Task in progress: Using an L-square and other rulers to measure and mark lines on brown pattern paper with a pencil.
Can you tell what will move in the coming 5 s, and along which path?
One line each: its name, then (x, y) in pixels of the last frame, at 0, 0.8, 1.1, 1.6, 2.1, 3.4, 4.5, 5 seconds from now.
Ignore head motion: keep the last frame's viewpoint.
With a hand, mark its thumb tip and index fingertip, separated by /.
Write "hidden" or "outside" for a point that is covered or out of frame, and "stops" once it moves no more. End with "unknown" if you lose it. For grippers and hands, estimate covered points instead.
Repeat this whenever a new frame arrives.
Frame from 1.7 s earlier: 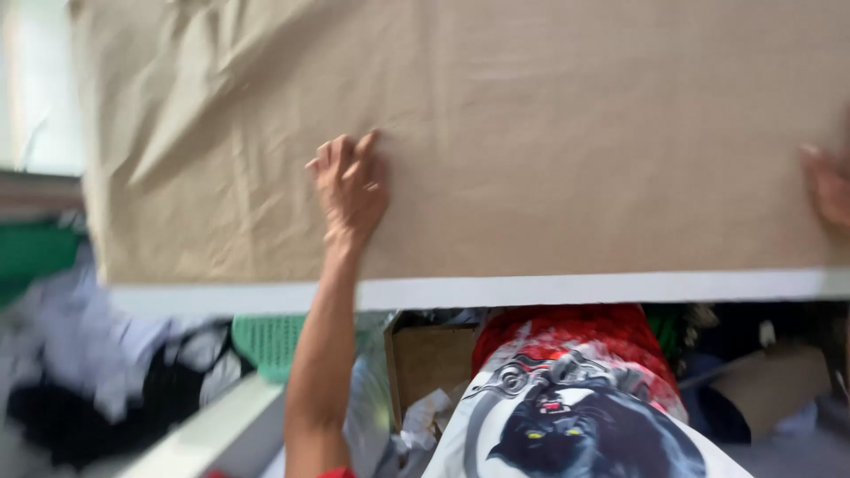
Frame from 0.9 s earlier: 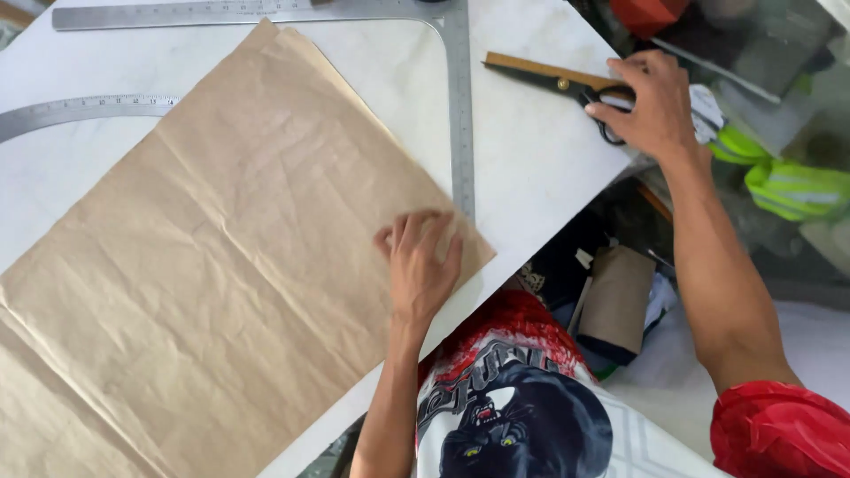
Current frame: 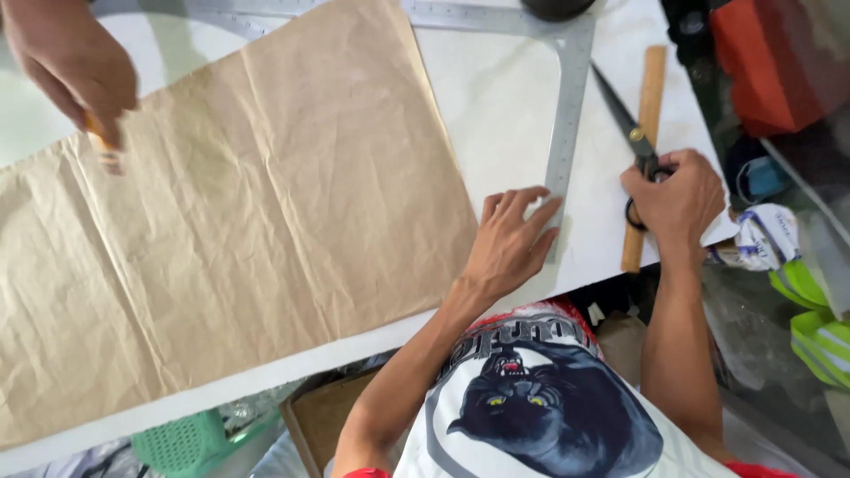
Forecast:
black tailor's scissors: (643, 150) (679, 165) (674, 155) (674, 162) (665, 150) (649, 151) (631, 161) (631, 161)
wooden ruler: (645, 157) (625, 155) (625, 155) (625, 155) (625, 155) (622, 175) (602, 179) (602, 179)
metal L-square ruler: (575, 32) (575, 32) (575, 32) (575, 32) (575, 32) (453, 244) (471, 243) (469, 241)
left hand: (554, 228)/(559, 202) (540, 332)/(553, 323) (557, 350)/(570, 344) (576, 369)/(588, 362) (583, 382)/(596, 376) (363, 310)/(335, 292) (363, 293)/(345, 283) (363, 294)/(343, 282)
right hand: (634, 168)/(661, 165) (665, 176)/(684, 197) (657, 164)/(681, 174) (654, 164)/(684, 157) (616, 163)/(672, 149) (619, 152)/(662, 123) (481, 251)/(502, 250) (496, 247)/(504, 252)

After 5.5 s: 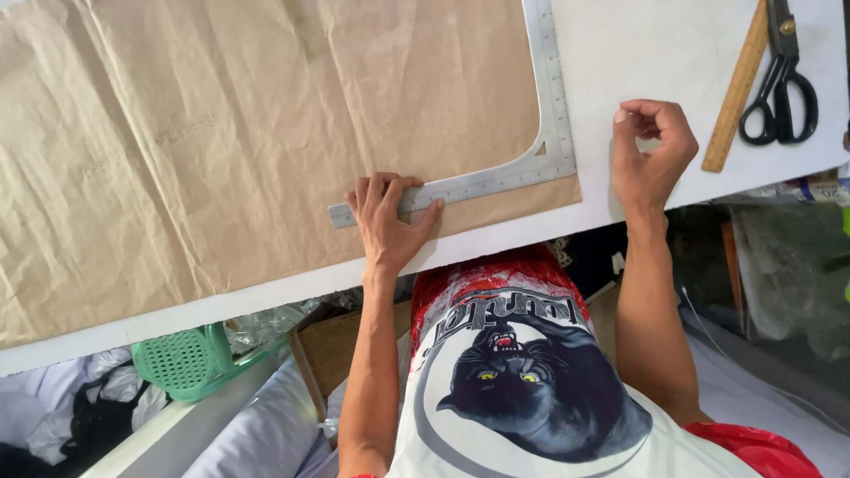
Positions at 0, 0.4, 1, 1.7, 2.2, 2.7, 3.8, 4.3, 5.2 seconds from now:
metal L-square ruler: (552, 157) (556, 155) (562, 158) (557, 159) (552, 164) (527, 106) (536, 96) stops
yellow pencil: hidden hidden hidden hidden outside hidden (687, 75) stops
left hand: (439, 202)/(419, 186) (438, 202)/(418, 186) (437, 199)/(416, 186) (438, 198)/(415, 182) (446, 207)/(411, 196) (416, 141)/(399, 121) (432, 141)/(415, 125) stops
right hand: (619, 111)/(621, 110) (620, 85)/(614, 83) (607, 84)/(604, 88) (536, 13)/(558, 32) outside unknown

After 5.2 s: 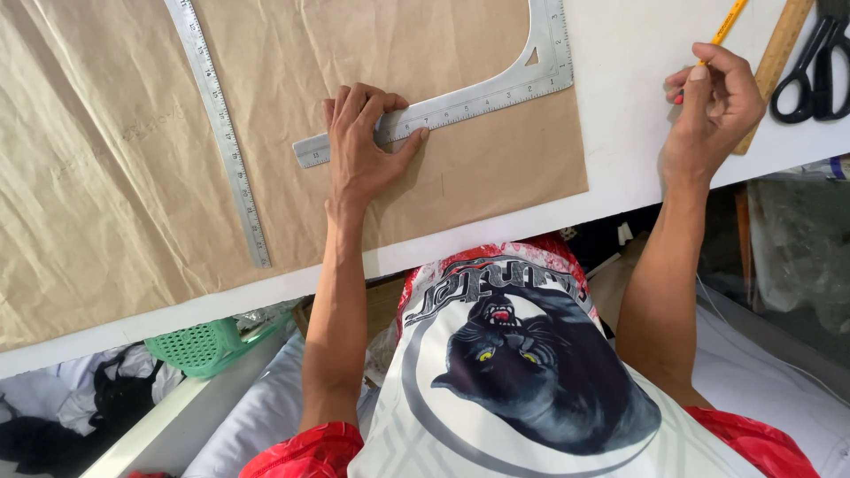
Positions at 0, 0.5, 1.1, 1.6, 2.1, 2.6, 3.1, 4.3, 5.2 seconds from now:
metal L-square ruler: (547, 68) (547, 66) outside outside outside outside hidden outside outside
yellow pencil: (715, 42) (722, 38) (742, 15) (739, 5) (734, 10) (732, 10) outside outside (635, 163)
left hand: (425, 129)/(405, 108) (434, 131)/(401, 110) outside outside outside outside unknown
right hand: (700, 66)/(691, 50) (701, 65)/(694, 48) (705, 62)/(696, 47) (698, 56)/(692, 43) (695, 54)/(690, 41) (693, 56)/(688, 42) (698, 52)/(704, 14) outside (611, 105)/(609, 86)

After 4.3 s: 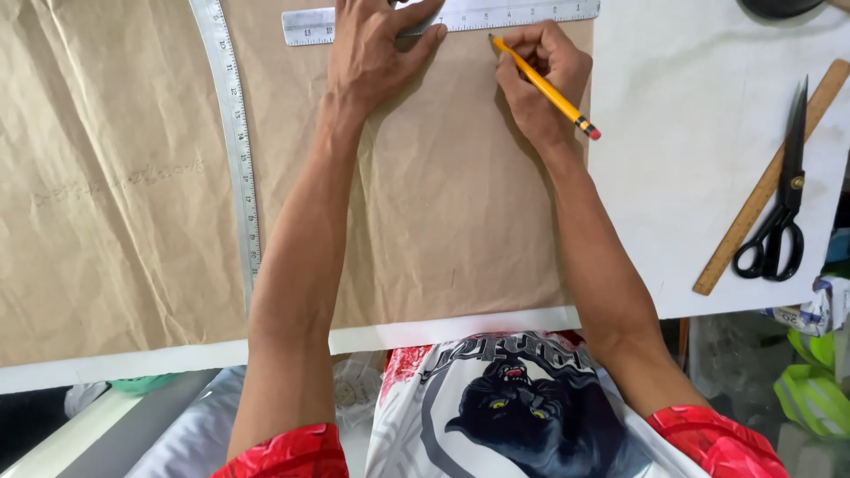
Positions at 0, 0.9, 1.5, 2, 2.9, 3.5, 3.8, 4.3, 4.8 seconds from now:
metal L-square ruler: (558, 11) (536, 7) (522, 6) (539, 1) (583, 18) (584, 17) (590, 18) (591, 21) (585, 14)
yellow pencil: (545, 88) (646, 320) (658, 316) (652, 308) (632, 295) (629, 299) (631, 301) (646, 311) (643, 311)
right hand: (502, 52)/(502, 44) (633, 267)/(631, 245) (677, 272)/(673, 255) (665, 264)/(669, 253) (618, 255)/(649, 249) (619, 257)/(648, 249) (625, 259)/(646, 250) (652, 267)/(651, 250) (643, 265)/(646, 248)

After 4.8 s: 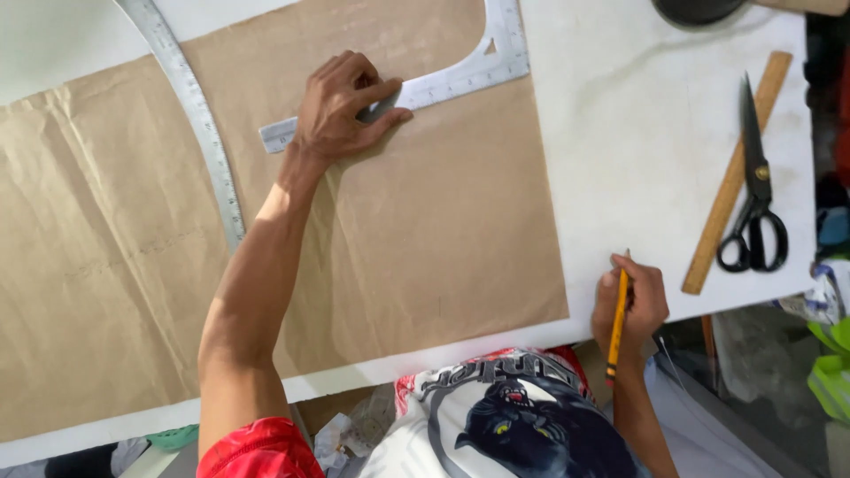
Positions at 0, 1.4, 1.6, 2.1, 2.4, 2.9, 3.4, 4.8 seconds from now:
metal L-square ruler: (505, 56) (485, 47) (485, 48) (493, 61) (502, 97) (515, 152) (524, 249) (534, 246)
yellow pencil: (618, 319) (490, 141) (488, 140) (582, 238) (640, 298) (641, 313) (639, 319) (591, 298)
left hand: (413, 109)/(396, 87) (400, 97)/(391, 80) (401, 96)/(394, 80) (404, 107)/(392, 92) unknown
right hand: (608, 273)/(613, 256) (433, 111)/(440, 112) (432, 108)/(438, 111) (620, 109)/(636, 100) (618, 247)/(616, 235) (632, 269)/(625, 256) (629, 272)/(622, 255) (567, 267)/(577, 250)

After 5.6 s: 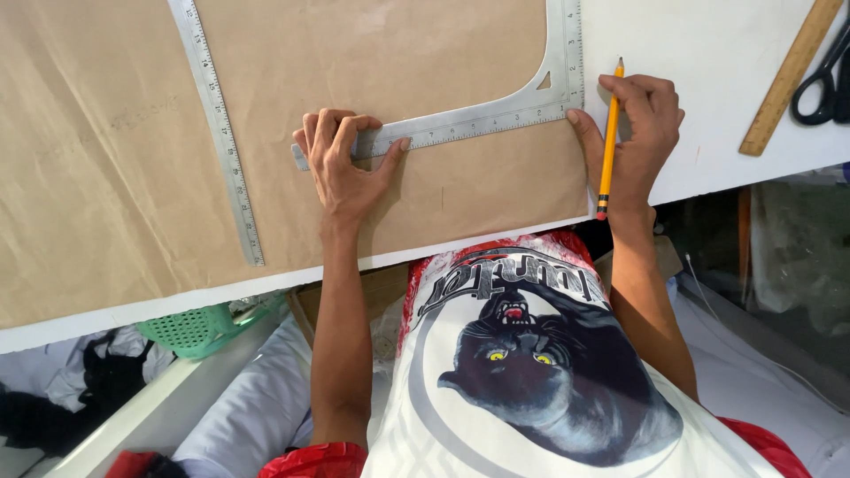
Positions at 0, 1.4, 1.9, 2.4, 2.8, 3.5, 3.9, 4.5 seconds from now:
metal L-square ruler: (559, 92) (519, 122) (464, 223) (468, 215) (469, 212) (470, 199) (477, 204) (463, 215)
yellow pencil: (610, 141) (627, 143) (658, 150) (630, 137) (605, 126) (614, 136) (675, 179) (518, 258)
left hand: (405, 136)/(378, 130) (400, 177)/(360, 150) (362, 257)/(318, 235) (376, 255)/(335, 229) (377, 252)/(337, 227) (377, 244)/(336, 225) (377, 251)/(344, 227) (368, 255)/(336, 236)
right hand: (568, 105)/(601, 80) (604, 98)/(619, 78) (623, 80)/(631, 99) unknown

